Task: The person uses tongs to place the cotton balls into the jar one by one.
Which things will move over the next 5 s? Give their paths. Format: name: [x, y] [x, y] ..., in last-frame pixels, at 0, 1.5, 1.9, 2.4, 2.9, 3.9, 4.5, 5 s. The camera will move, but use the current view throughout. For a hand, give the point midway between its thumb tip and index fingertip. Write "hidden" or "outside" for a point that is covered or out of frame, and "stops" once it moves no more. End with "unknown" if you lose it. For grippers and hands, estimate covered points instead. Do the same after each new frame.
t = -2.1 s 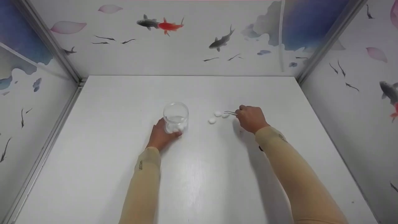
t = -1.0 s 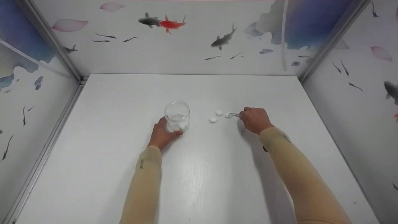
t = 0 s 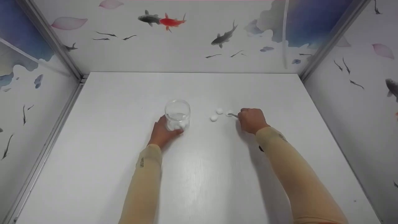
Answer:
metal tongs: [234, 115] [224, 114] [216, 113] [199, 106] [193, 112] [224, 111] [229, 115] [229, 117]
white cotton ball: [229, 114] [218, 112] [210, 110] [192, 103] [186, 110] hidden hidden hidden
right hand: [244, 119] [233, 117] [226, 116] [209, 109] [203, 115] [232, 114] [238, 119] [237, 120]

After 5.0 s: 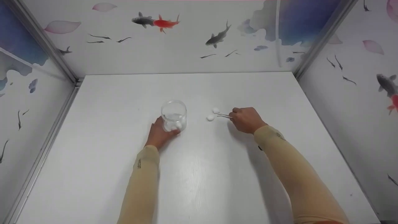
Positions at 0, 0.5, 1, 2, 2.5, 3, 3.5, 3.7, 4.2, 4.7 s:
metal tongs: [225, 116] [219, 117] [218, 118] [223, 114] [215, 110] [204, 106] [191, 107] [190, 109] [189, 111] [193, 109]
white cotton ball: [210, 118] [210, 118] [210, 118] [215, 113] [207, 109] [195, 106] [182, 107] [180, 109] hidden hidden
right hand: [233, 119] [228, 120] [228, 121] [231, 117] [225, 113] [214, 109] [202, 110] [200, 111] [201, 113] [205, 111]

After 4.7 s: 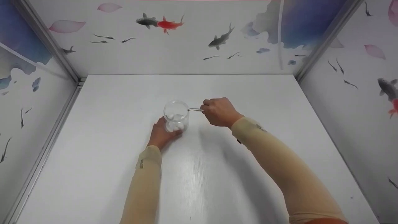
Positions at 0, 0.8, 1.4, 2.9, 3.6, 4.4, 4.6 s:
metal tongs: [196, 110] [224, 109] stops
right hand: [207, 112] [232, 111] stops

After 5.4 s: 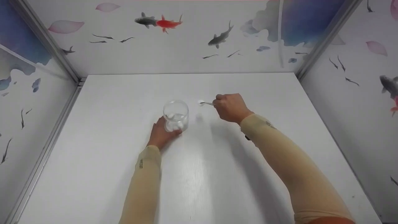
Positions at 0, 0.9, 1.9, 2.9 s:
metal tongs: [208, 103] [191, 110] [216, 115] [217, 121]
white cotton ball: [201, 102] [183, 110] hidden hidden
right hand: [218, 107] [201, 112] [224, 119] [226, 123]

